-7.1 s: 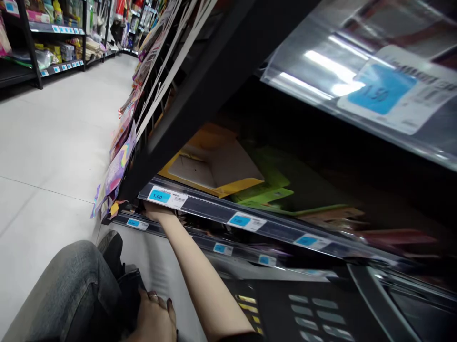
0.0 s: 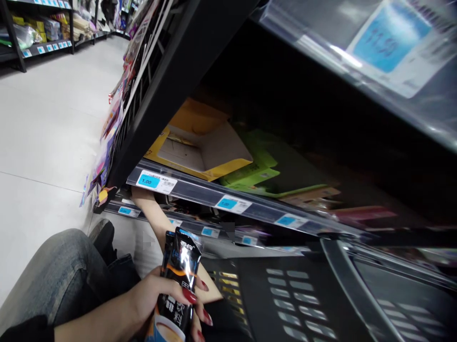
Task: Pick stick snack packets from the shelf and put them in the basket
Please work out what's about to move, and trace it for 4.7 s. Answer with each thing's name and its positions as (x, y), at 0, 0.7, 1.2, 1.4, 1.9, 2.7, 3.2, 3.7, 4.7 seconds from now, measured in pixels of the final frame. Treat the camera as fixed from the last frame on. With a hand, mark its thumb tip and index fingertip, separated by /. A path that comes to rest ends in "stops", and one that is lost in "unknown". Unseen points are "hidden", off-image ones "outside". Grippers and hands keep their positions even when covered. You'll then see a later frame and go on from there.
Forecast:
bunch of black, blue and orange stick packets: (176, 290) (168, 282) (155, 282) (158, 284) (177, 294) (168, 298) hidden hidden (177, 317)
black and blue stick packet: hidden hidden (183, 261) (201, 298) (191, 278) (256, 334) (289, 321) (280, 316) (252, 307)
left hand: (183, 296)/(206, 286) (173, 271)/(184, 260) (166, 257)/(164, 253) (167, 256)/(169, 257) (191, 285)/(182, 281) (177, 282)/(184, 267) unknown

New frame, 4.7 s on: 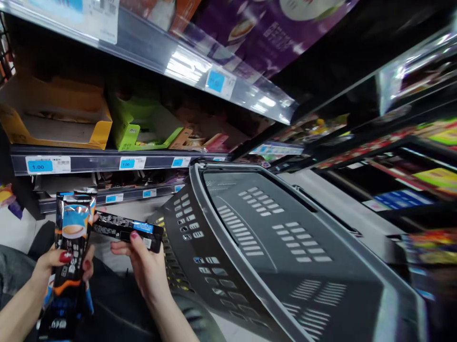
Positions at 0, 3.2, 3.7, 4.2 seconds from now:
bunch of black, blue and orange stick packets: (68, 264) hidden (46, 258) (46, 258)
black and blue stick packet: (127, 230) (117, 224) stops
right hand: (138, 228)/(131, 227) (149, 224)/(143, 232) stops

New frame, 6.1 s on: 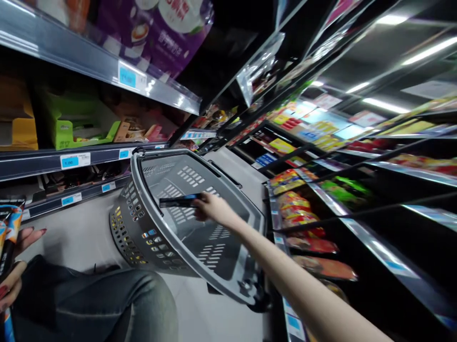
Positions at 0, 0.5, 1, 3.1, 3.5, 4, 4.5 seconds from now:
bunch of black, blue and orange stick packets: hidden hidden (33, 267) outside outside (4, 272) outside
right hand: (194, 200)/(194, 204) (175, 187)/(171, 189) (54, 292)/(61, 255) (100, 226)/(102, 233) (102, 223)/(105, 233) (100, 222)/(100, 219) (110, 218)/(110, 214)

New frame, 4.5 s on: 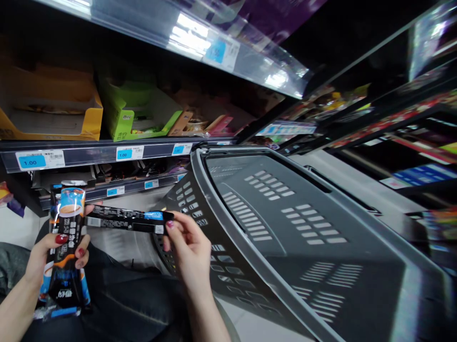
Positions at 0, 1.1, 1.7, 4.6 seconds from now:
bunch of black, blue and orange stick packets: (66, 247) hidden (41, 240) (90, 259)
black and blue stick packet: (129, 219) (107, 220) (92, 221) hidden
right hand: (168, 220)/(165, 215) (136, 226)/(136, 233) (115, 233)/(111, 235) (213, 269)/(195, 246)

